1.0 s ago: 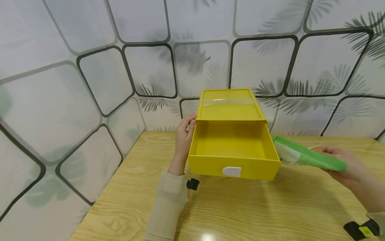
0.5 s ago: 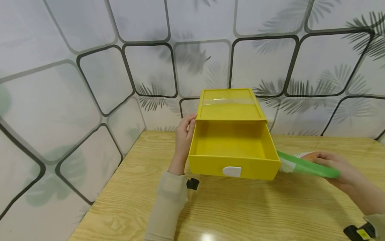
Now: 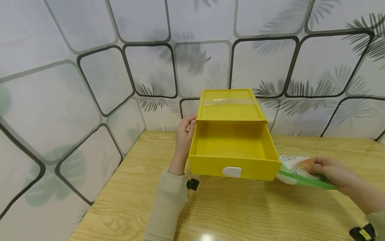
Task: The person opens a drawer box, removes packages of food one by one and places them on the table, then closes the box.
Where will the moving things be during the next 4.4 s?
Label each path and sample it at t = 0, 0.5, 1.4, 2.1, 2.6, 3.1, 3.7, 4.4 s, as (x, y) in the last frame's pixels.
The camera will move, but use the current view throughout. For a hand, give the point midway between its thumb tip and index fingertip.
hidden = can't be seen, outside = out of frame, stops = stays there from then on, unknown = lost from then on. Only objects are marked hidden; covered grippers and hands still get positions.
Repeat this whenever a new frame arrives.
green and white starch packet: hidden (294, 178) (292, 182) (290, 181) (288, 180) (287, 176) (284, 162) (281, 149)

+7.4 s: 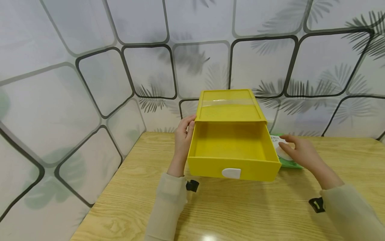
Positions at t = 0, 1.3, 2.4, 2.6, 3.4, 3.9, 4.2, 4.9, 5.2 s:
right hand: (278, 140) (275, 136) (242, 175) (233, 177) (226, 178) (228, 176) (228, 174) (227, 167) (227, 162)

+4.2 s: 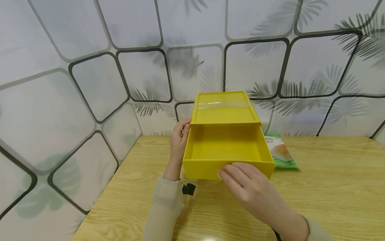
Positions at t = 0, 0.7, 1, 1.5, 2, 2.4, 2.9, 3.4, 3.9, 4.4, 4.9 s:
yellow top drawer with white handle: (227, 153) (227, 149) (228, 147) (228, 145) (227, 142) (227, 139) (226, 137) (226, 136) stops
right hand: (222, 176) (222, 168) (221, 164) (221, 158) (220, 152) (221, 148) (221, 144) (221, 142) stops

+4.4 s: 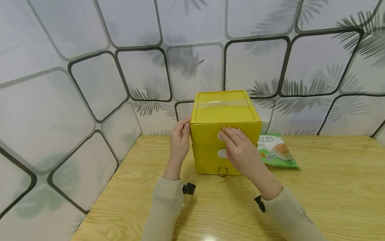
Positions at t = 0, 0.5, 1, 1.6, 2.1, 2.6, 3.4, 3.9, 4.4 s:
right hand: (223, 140) (223, 140) (223, 143) (222, 152) (222, 154) (221, 154) (219, 153) stops

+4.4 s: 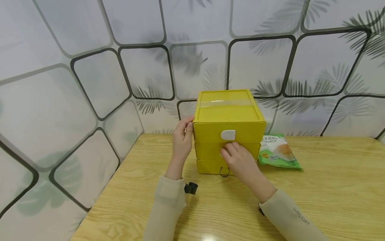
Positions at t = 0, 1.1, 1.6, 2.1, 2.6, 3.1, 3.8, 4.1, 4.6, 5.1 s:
yellow middle drawer with white handle: (227, 152) (228, 153) (228, 154) (228, 157) (230, 160) (230, 163) stops
right hand: (223, 151) (223, 152) (224, 155) (224, 161) (225, 168) (226, 174) stops

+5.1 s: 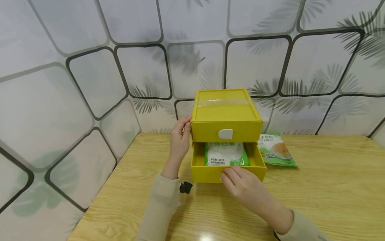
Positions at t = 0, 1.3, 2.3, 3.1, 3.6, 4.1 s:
yellow middle drawer with white handle: (228, 164) (229, 168) (229, 173) stops
right hand: (224, 175) (227, 183) (227, 194) (225, 200) (226, 198) (234, 185)

